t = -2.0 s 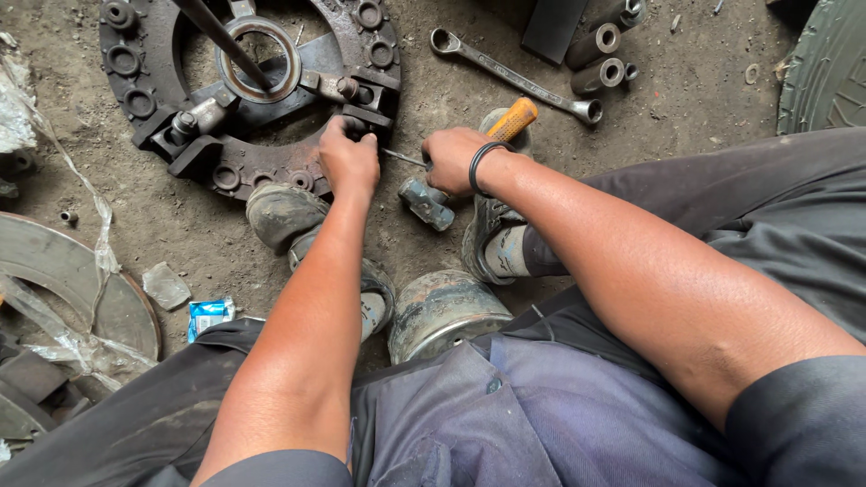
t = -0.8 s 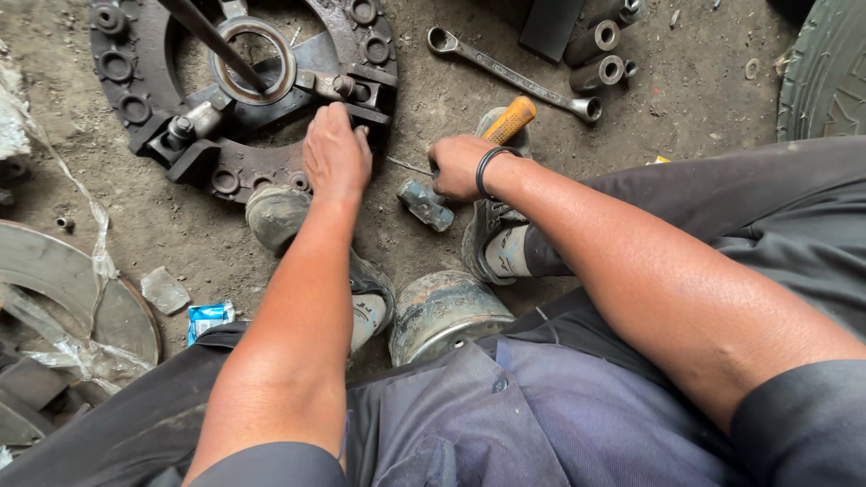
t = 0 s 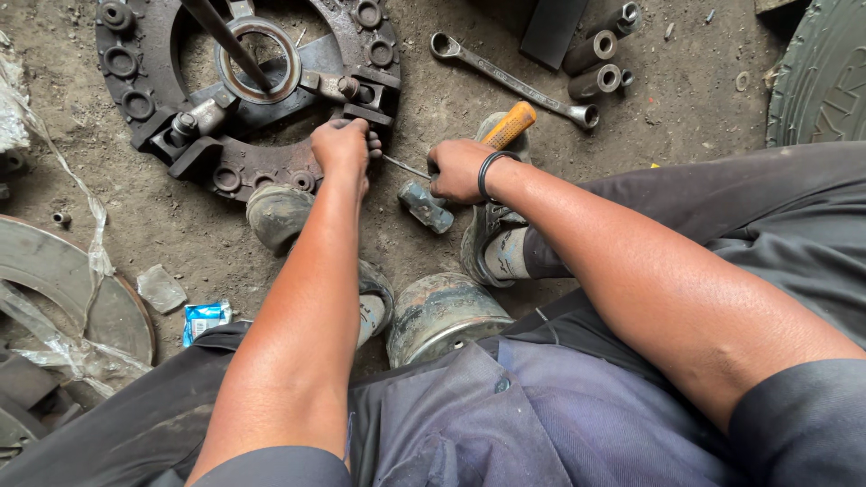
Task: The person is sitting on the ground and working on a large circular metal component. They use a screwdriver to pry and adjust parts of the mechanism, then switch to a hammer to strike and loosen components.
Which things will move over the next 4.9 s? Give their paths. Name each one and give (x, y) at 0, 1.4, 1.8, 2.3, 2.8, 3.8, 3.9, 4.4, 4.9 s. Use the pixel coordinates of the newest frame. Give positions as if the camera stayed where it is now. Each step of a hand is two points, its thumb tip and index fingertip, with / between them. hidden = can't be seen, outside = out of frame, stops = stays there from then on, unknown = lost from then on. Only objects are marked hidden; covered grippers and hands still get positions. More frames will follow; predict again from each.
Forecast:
black-handled screwdriver: (428, 176) (430, 177) (434, 180) (410, 198) (403, 197) (395, 193) (395, 193) (425, 189) (437, 131)
left hand: (365, 121)/(364, 125) (371, 142)/(357, 136) (378, 143)/(362, 133) (376, 139)/(364, 130) (377, 136)/(369, 131) (379, 134)/(371, 126) (379, 132)/(372, 125) (373, 131)/(376, 135) (381, 128)/(372, 132)
right hand: (437, 188)/(442, 177) (438, 188)/(442, 175) (439, 197)/(441, 180) (411, 215)/(410, 204) (407, 215)/(403, 202) (395, 212)/(391, 192) (398, 211)/(393, 191) (418, 202)/(432, 188) (435, 152)/(449, 133)

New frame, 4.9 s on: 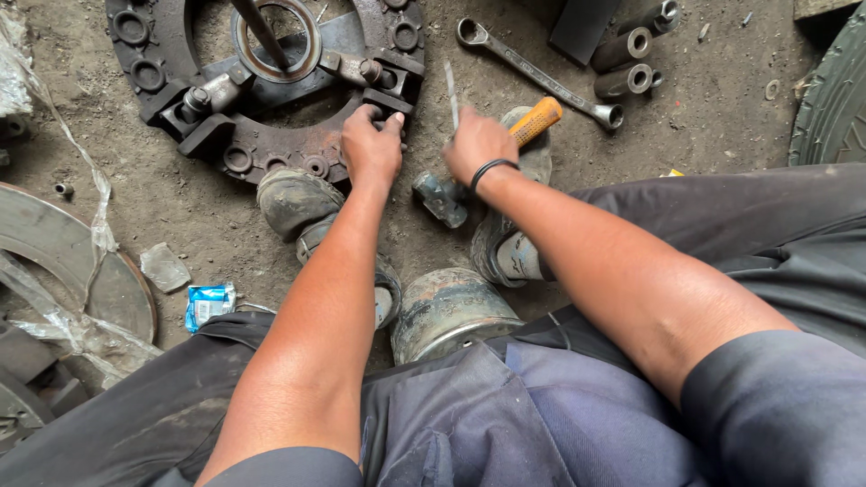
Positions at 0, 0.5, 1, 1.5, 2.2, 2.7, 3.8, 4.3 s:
black-handled screwdriver: (456, 122) (473, 100) (440, 74) (388, 44) (404, 62) stops
left hand: (399, 114)/(389, 118) (395, 117)/(394, 119) (409, 65)/(400, 52) (408, 68)/(399, 49) (414, 87)/(408, 57) (406, 91)/(408, 67) (398, 95)/(406, 67) (398, 93)/(405, 66)
right hand: (453, 143)/(468, 125) (471, 123)/(475, 101) (443, 51)/(437, 73) (399, 95)/(395, 89) (403, 95)/(405, 85) (399, 103)/(401, 90) stops

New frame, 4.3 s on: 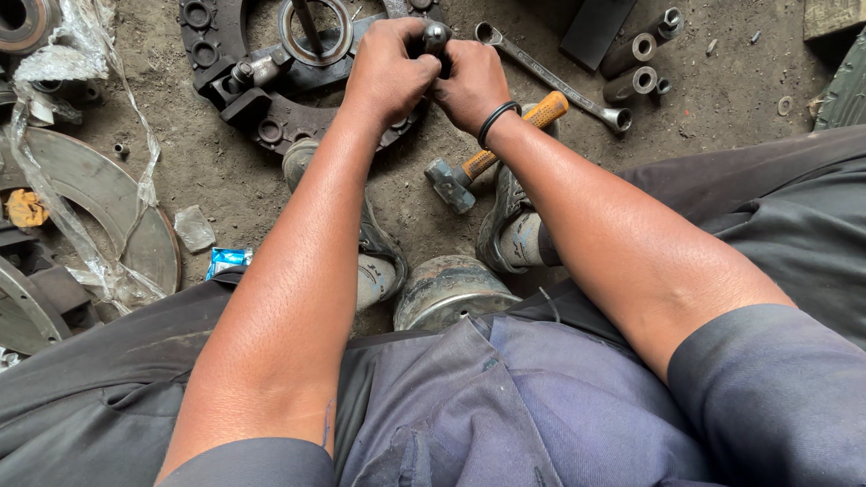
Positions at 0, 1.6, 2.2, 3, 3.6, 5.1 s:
black-handled screwdriver: (433, 41) (394, 14) (372, 34) (397, 19) (408, 29) (402, 31)
hammer with orange handle: (491, 153) (491, 153) (491, 153) (491, 153) (490, 150) (553, 18)
left hand: (428, 61)/(436, 40) (408, 34)/(394, 19) (388, 41)/(378, 43) (415, 27)/(405, 22) (423, 36)/(411, 27) (423, 40)/(408, 30)

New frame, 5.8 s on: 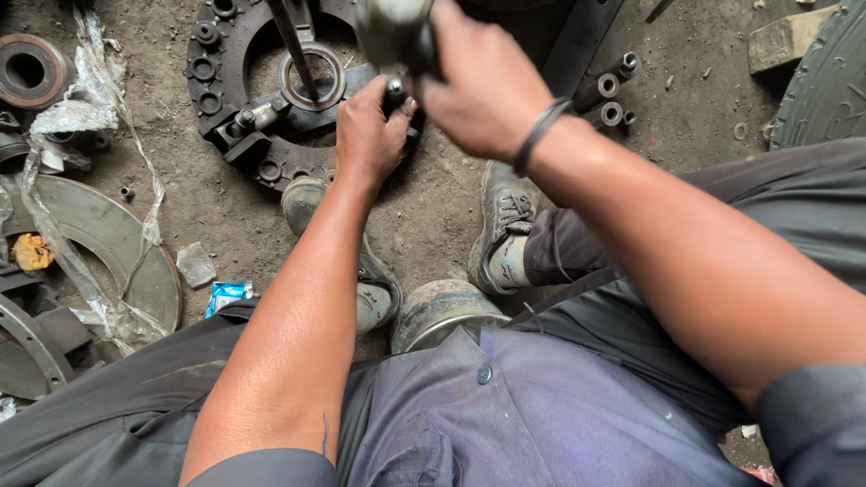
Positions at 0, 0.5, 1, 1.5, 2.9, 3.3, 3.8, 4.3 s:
black-handled screwdriver: (395, 93) (370, 78) (363, 78) (357, 84) (373, 183) (376, 184) (377, 185) (370, 176)
hammer with orange handle: (453, 81) (489, 115) (489, 125) (484, 136) (511, 144) stops
left hand: (410, 103)/(399, 94) (390, 80)/(379, 88) (386, 77)/(376, 86) (378, 81)/(373, 89) (380, 144)/(375, 140) (385, 144)/(382, 141) (385, 144)/(385, 143) (380, 133)/(377, 131)
right hand: (421, 77)/(433, 41) (452, 113)/(476, 98) (456, 127)/(478, 114) (456, 139)/(477, 121) (480, 156)/(474, 146) stops

